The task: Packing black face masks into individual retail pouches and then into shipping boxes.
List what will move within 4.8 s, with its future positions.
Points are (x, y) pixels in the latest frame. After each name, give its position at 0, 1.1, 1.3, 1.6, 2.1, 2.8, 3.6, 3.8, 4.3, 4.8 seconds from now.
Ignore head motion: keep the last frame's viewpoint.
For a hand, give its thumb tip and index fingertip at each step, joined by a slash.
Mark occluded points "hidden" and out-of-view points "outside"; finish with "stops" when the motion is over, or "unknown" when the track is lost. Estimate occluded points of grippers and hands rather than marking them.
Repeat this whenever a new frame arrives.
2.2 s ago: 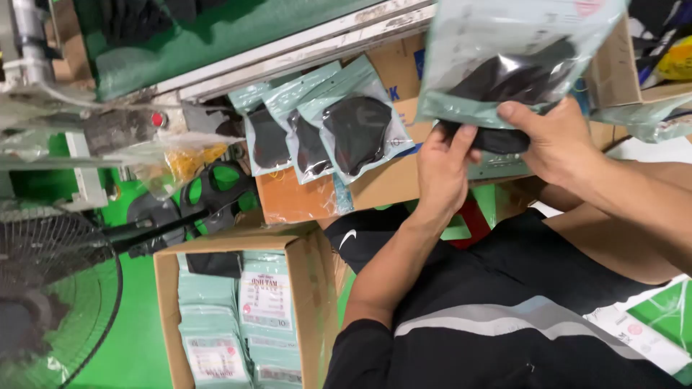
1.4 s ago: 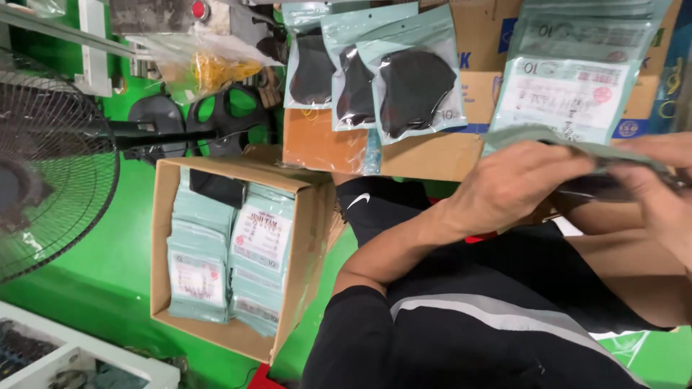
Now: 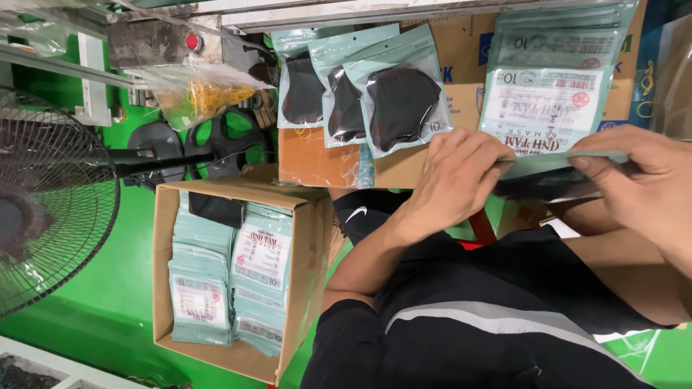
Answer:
teal retail mask pouch: (551, 176) (482, 179) (471, 180) (465, 153) (419, 97) (430, 116) stops
stack of black masks: (546, 186) (483, 185) (469, 191) (461, 165) (414, 107) (427, 124) stops
stack of black masks: hidden hidden hidden hidden outside outside outside outside outside (435, 11)
left hand: (501, 171)/(510, 156) (449, 171)/(455, 157) (436, 167)/(435, 151) (410, 132)/(409, 123) outside outside outside outside outside outside
right hand: (577, 156)/(577, 157) (497, 157)/(490, 150) (480, 155)/(479, 149) (490, 110)/(489, 111) (403, 140)/(422, 80) outside outside outside outside (588, 108)/(594, 99)

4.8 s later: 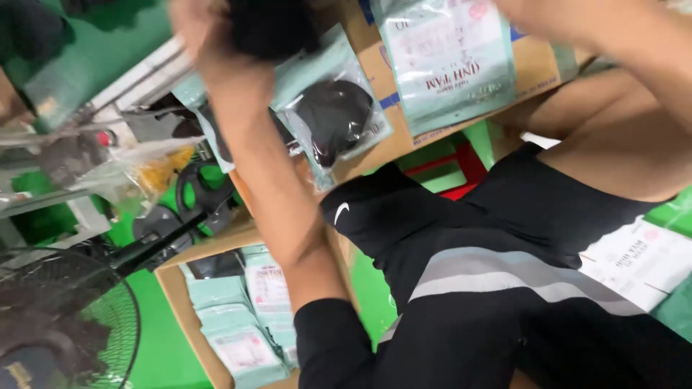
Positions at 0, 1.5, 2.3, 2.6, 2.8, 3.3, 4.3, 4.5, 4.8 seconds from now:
teal retail mask pouch: (449, 59) (434, 34) (398, 43) (424, 26) (439, 6) (385, 57) (426, 137) (426, 136) (418, 135)
stack of black masks: (270, 24) (409, 121) (417, 97) (430, 88) (432, 69) (379, 66) (413, 156) (413, 155) (404, 152)
left hand: outside (393, 138)/(349, 100) (397, 107)/(393, 94) (407, 103)/(404, 91) (412, 98)/(415, 92) (337, 98)/(344, 91) (411, 145)/(401, 127) (404, 146)/(391, 129) (388, 141)/(381, 131)
right hand: (468, 35)/(474, 22) (466, 103)/(455, 83) (422, 93)/(425, 65) (440, 67)/(442, 16) (441, 46)/(438, 14) (470, 179)/(457, 160) (437, 126)/(434, 114) (438, 115)/(437, 107) (435, 113)/(430, 102)

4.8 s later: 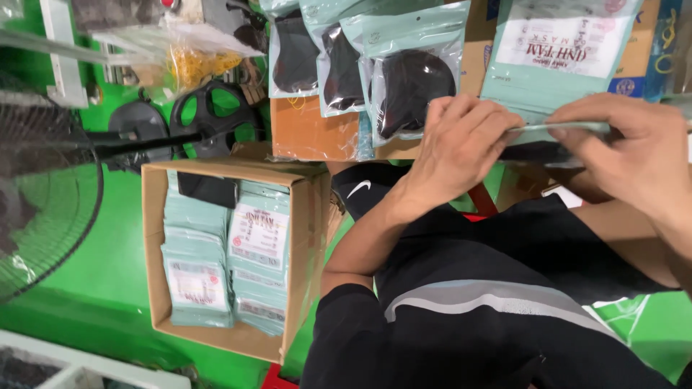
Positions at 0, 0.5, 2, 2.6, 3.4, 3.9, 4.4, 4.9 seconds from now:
teal retail mask pouch: (546, 143) (528, 94) (665, 77) stops
stack of black masks: (541, 152) (525, 103) (650, 83) stops
red tape dispenser: hidden hidden outside (663, 375) outside outside outside outside
white printed shipping box: hidden hidden (636, 218) (646, 223) outside outside outside (684, 251)
left hand: (511, 138)/(517, 123) (468, 48)/(468, 36) (559, 214)/(570, 210) (572, 222)/(591, 213) outside outside outside (688, 258)/outside
right hand: (563, 129)/(561, 117) (564, 18)/(559, 6) outside outside/(686, 372) outside outside outside outside

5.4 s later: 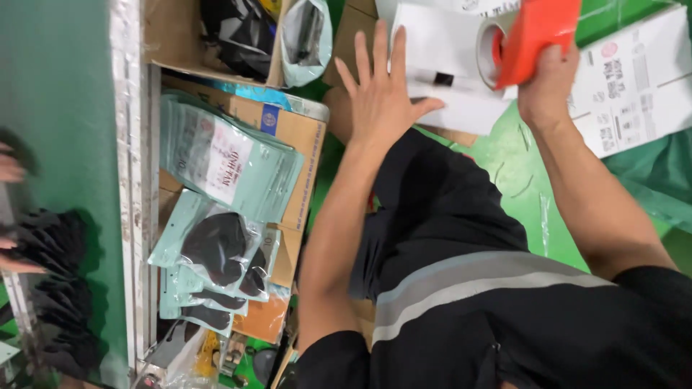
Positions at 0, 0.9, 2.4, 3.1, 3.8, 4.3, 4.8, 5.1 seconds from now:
red tape dispenser: (530, 41) (593, 31) (509, 68) (533, 70) (599, 86) (542, 52) (544, 37) (544, 37)
white printed shipping box: (452, 70) (462, 60) (475, 66) (443, 58) (424, 64) (471, 28) (490, 29) (439, 27)
left hand: (441, 117)/(403, 58) (440, 49)/(390, 31) (397, 39)/(387, 32) (396, 106)/(396, 9) (471, 114)/(471, 99) (428, 99)/(408, 63) (411, 67)/(383, 48) (435, 35)/(437, 20)
right hand: (557, 51)/(538, 24) (642, 30)/(598, 0) (519, 77)/(521, 54) (553, 85)/(551, 54) (591, 71)/(613, 79) (499, 65)/(506, 42) (528, 56)/(505, 38) (494, 59)/(487, 37)

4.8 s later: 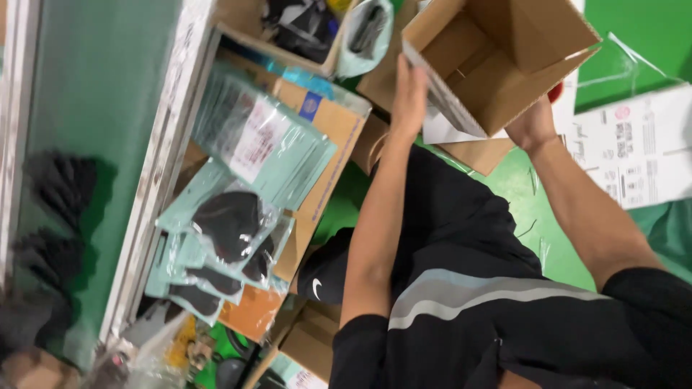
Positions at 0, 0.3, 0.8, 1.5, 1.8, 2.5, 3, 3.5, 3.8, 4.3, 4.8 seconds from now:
teal retail mask pouch: (259, 257) (259, 257) (259, 257) (227, 280) (226, 279) (408, 139) hidden hidden hidden hidden hidden
teal retail mask pouch: (189, 297) (189, 297) (189, 297) (189, 297) (189, 297) (189, 297) (189, 297) (170, 331) (161, 348) hidden hidden
teal retail mask pouch: (211, 280) (211, 280) (211, 280) (202, 290) (222, 267) (207, 275) (212, 291) hidden hidden hidden hidden
teal retail mask pouch: hidden hidden hidden (196, 294) (214, 270) (207, 272) (210, 290) (161, 335) (192, 315) (173, 353) (396, 161)
teal retail mask pouch: (224, 219) (224, 219) (224, 219) (214, 242) (213, 246) (417, 102) hidden hidden hidden hidden hidden
stack of black masks: (258, 261) (258, 261) (245, 271) (229, 281) (227, 281) hidden hidden hidden hidden hidden hidden
stack of black masks: (228, 223) (228, 223) (228, 223) (215, 243) (214, 248) (416, 100) hidden hidden hidden hidden hidden
white printed shipping box: (497, 59) (453, 53) (423, 102) stops
left hand: (427, 72)/(403, 55) (451, 54)/(452, 46) (246, 304)/(226, 297) (208, 294)/(190, 320) (224, 278)/(205, 303) (215, 293)/(200, 306) (221, 307)/(202, 316) (163, 353)/(153, 353) (196, 330)/(183, 343) (183, 365)/(168, 364) (382, 233)/(315, 178)
right hand: (525, 87)/(508, 72) (494, 91)/(491, 75) (463, 174)/(455, 168) (249, 277)/(202, 283) (235, 289)/(197, 278) (450, 142)/(407, 122) (423, 97)/(411, 86) (276, 168)/(260, 163) (285, 144)/(270, 137) (395, 150)/(392, 120) (431, 155)/(435, 120)

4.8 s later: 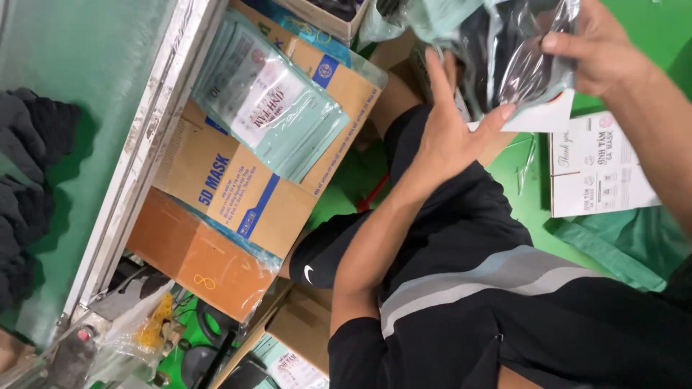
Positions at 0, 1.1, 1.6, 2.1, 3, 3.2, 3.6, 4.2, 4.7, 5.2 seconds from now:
teal retail mask pouch: (276, 106) (276, 106) (276, 106) (276, 106) (276, 106) (276, 106) (276, 106) (305, 119) (300, 145) (293, 139)
stack of black masks: hidden hidden hidden (90, 168) (271, 271) (271, 271) (276, 276) (336, 228) (350, 183) (347, 225)
left hand: (501, 120)/(432, 61) (414, 189)/(390, 165) (242, 205)/(222, 198) (86, 184)/(78, 182) (292, 279)/(259, 278) (289, 281)/(256, 281) (287, 288)/(261, 290) (334, 253)/(303, 239) (339, 198)/(336, 195) (333, 248)/(316, 234)
right hand: (539, 54)/(539, 25) (483, 106)/(486, 97) (438, 65)/(433, 58) (423, 139)/(418, 126) (295, 281)/(241, 268) (295, 271)/(249, 261) (308, 282)/(262, 260) (339, 158)/(340, 155) (316, 165)/(322, 164) (334, 226)/(305, 186)

